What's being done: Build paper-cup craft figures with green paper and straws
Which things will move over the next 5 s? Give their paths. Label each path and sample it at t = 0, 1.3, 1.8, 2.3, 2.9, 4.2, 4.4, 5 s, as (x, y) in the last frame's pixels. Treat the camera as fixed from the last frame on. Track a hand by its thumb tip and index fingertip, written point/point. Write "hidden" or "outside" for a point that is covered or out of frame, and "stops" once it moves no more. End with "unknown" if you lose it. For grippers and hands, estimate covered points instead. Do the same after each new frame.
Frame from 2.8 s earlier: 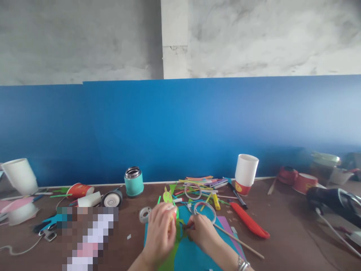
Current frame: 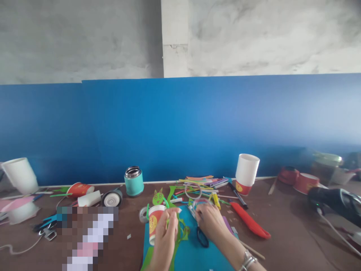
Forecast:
small green paper cutout: hidden (178, 226) (178, 226) (182, 219) (183, 220) stops
right hand: (199, 213)/(197, 218) (183, 226)/(181, 234) (185, 230)/(178, 223) (186, 222)/(186, 225) (185, 217)/(187, 225) (187, 222)/(186, 232) (188, 224)/(187, 233) (189, 225)/(187, 235)

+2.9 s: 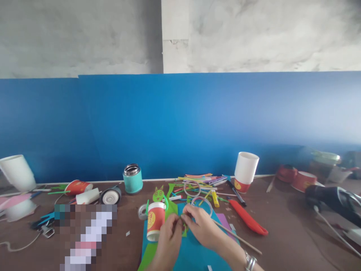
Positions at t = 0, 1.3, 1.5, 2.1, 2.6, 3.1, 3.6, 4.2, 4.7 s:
yellow glue stick: (215, 199) (215, 199) (215, 199) (215, 199) (215, 199) (215, 199) (215, 199) (214, 199) (192, 209)
small green paper cutout: (182, 218) (182, 219) (182, 219) (182, 219) (182, 220) (183, 220) (183, 223) (180, 214) (176, 212)
left hand: (183, 217)/(181, 229) (180, 221)/(183, 227) (179, 223)/(183, 229) (179, 224)/(183, 230) (179, 225)/(184, 232) (180, 222)/(183, 227) (181, 226)/(185, 231) (179, 218)/(180, 224) (176, 212)/(176, 218)
right hand: (184, 214)/(186, 223) (186, 219)/(185, 229) (187, 221)/(186, 230) (187, 222)/(186, 232) (189, 224)/(187, 231) (188, 219)/(186, 229) (188, 222)/(186, 229) (213, 200)/(210, 202) (193, 209)/(191, 205)

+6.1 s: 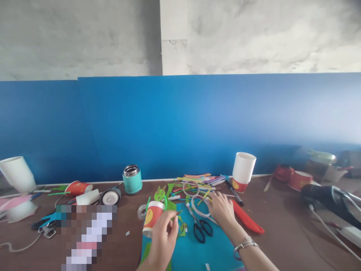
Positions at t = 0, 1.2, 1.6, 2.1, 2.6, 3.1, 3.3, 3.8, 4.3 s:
red paper cup figure with green face and straws: (152, 217) (156, 213) (165, 212) (169, 215) stops
yellow glue stick: (210, 200) (216, 206) stops
small green paper cutout: (178, 214) (186, 202) (183, 195) (184, 196) (184, 196) (183, 193) stops
left hand: (175, 218)/(179, 217) (155, 213)/(143, 197) (163, 216)/(150, 198) (169, 218)/(155, 201) stops
right hand: (208, 199)/(207, 199) (186, 205)/(186, 201) (184, 195)/(185, 198) (185, 195)/(187, 199) (185, 196)/(188, 196) (184, 193)/(189, 187) (182, 192)/(183, 197) (184, 193)/(187, 204) (181, 194)/(184, 203)

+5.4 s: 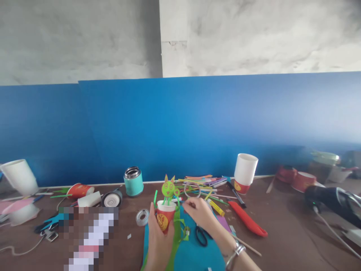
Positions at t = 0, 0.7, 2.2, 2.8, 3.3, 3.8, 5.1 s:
red paper cup figure with green face and straws: (165, 214) (166, 212) (155, 215) stops
small green paper cutout: hidden (186, 221) (183, 213) (182, 211) (181, 209) (181, 208) (178, 214)
left hand: (166, 219)/(152, 204) (165, 218)/(154, 204) (182, 211)/(186, 216) (184, 214)/(185, 202) (183, 210)/(183, 211) (181, 206)/(182, 210) (175, 199)/(176, 195)
right hand: (185, 206)/(183, 213) (195, 229)/(187, 226) (203, 213)/(199, 216) (188, 206)/(182, 202) (188, 211)/(182, 209) (185, 209)/(182, 212) (185, 214)/(182, 218)

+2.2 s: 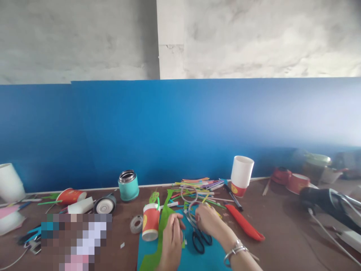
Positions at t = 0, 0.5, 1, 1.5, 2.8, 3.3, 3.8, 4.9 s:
yellow glue stick: (215, 213) (215, 213) (215, 213) (215, 213) (215, 213) (215, 213) (215, 213) (209, 206)
left hand: (179, 216)/(183, 221) (181, 219)/(182, 206) (180, 215)/(180, 216) (177, 211)/(178, 214) (171, 203)/(172, 199) (178, 212)/(175, 203) (173, 213)/(173, 202) (179, 214)/(179, 221)
right hand: (200, 218)/(196, 221) (184, 210)/(178, 207) (185, 216)/(178, 214) (182, 214)/(178, 217) (182, 219)/(179, 223) (185, 222)/(182, 224) (182, 218)/(180, 223) (215, 208)/(211, 206)

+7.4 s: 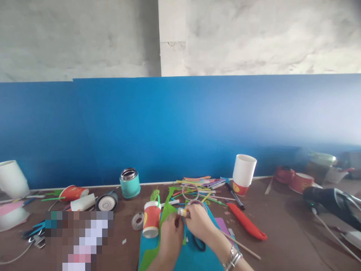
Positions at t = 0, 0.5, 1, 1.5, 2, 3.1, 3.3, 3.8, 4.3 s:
red paper cup figure with green face and straws: (151, 218) (151, 218) (151, 218) (151, 218) (154, 217) (177, 225) stops
yellow glue stick: (184, 213) (188, 213) (207, 206) (220, 205) stops
small green paper cutout: (178, 215) (179, 212) (182, 211) (183, 208) (188, 197) (185, 198) (185, 198) (185, 200) (186, 202)
large green paper offcut: (152, 254) (152, 254) (152, 254) (152, 254) (152, 254) (173, 207) stops
left hand: (181, 216)/(184, 222) (177, 213)/(181, 217) (180, 213)/(182, 217) (177, 213)/(183, 206) (151, 213)/(138, 204) (171, 235)/(172, 211) stops
right hand: (190, 217)/(186, 222) (188, 215)/(186, 211) (212, 209)/(209, 204) (182, 205)/(184, 212) (187, 198)/(188, 200) (189, 198)/(184, 194) (188, 198)/(184, 196) (191, 202)/(186, 200) (191, 204)/(187, 203)

